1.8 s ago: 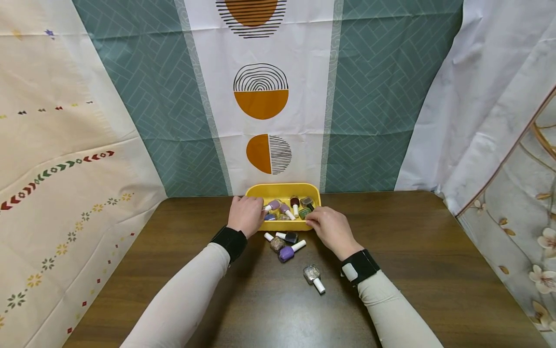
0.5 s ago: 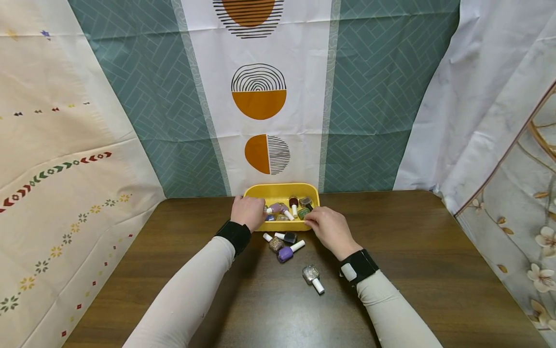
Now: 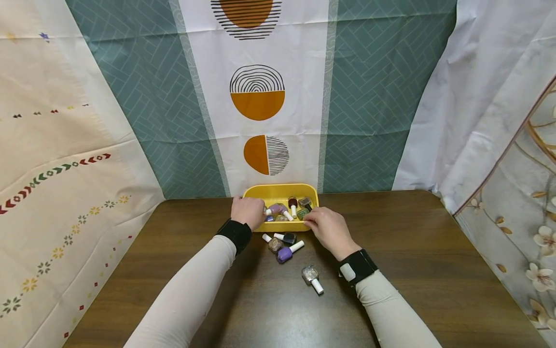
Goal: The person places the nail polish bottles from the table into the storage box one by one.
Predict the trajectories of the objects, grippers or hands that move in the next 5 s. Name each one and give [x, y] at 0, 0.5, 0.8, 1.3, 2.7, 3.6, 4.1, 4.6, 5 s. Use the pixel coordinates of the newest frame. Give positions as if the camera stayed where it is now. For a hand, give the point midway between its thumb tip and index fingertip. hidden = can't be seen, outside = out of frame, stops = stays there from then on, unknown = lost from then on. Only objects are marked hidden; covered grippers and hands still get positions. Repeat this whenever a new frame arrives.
left hand: [259, 215] [259, 215] [259, 215] [257, 214] [266, 231] [266, 243] [265, 242] [264, 243] [264, 247]

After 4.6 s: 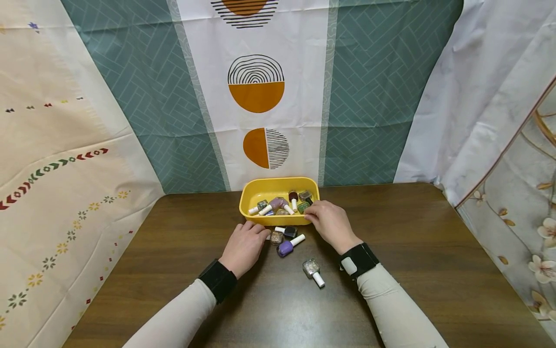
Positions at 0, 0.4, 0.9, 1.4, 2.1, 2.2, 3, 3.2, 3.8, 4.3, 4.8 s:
gold glitter nail polish bottle: [275, 237] [274, 238] [274, 238] [272, 240] [271, 240] [271, 240] [271, 231] [271, 229] [271, 220] [272, 213] [273, 207]
left hand: [265, 238] [265, 242] [265, 244] [263, 244] [260, 244] [260, 245] [259, 239] [259, 237] [260, 227] [261, 221] [260, 213]

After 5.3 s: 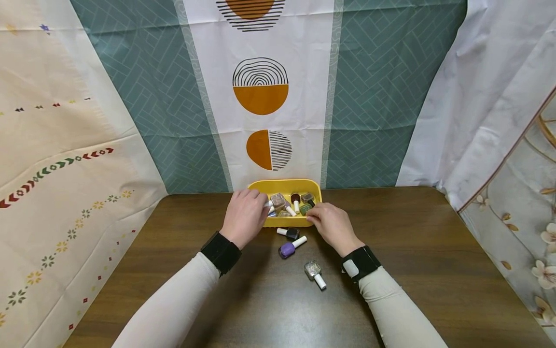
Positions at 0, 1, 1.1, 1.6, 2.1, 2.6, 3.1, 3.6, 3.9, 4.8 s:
gold glitter nail polish bottle: [276, 201] [277, 201] [278, 202] [280, 206] [280, 207] stops
left hand: [263, 207] [266, 205] [267, 206] [271, 208] [272, 210] [273, 211] [272, 212] [273, 210] [274, 207] [276, 211]

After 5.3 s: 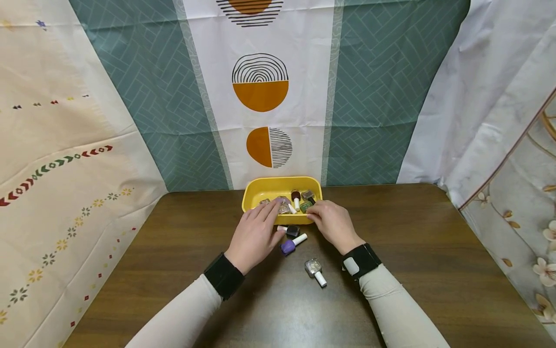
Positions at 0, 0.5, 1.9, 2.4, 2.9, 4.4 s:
left hand: [281, 219] [281, 233] [285, 249] stops

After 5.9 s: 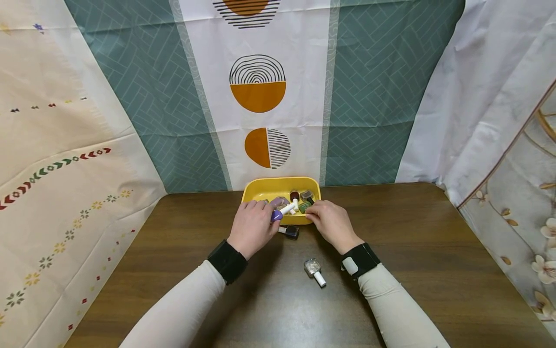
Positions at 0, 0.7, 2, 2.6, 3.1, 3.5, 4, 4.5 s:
purple nail polish bottle: [280, 214] [267, 200] [265, 199] [265, 200] [267, 205] [261, 208] stops
left hand: [273, 217] [259, 205] [256, 205] [256, 206] [259, 203] [260, 200] [265, 206] [269, 214]

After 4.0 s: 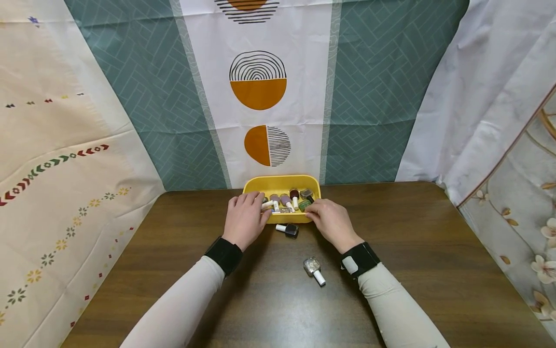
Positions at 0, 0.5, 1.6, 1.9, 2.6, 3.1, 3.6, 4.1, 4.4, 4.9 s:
left hand: [264, 204] [269, 213] [283, 236] stops

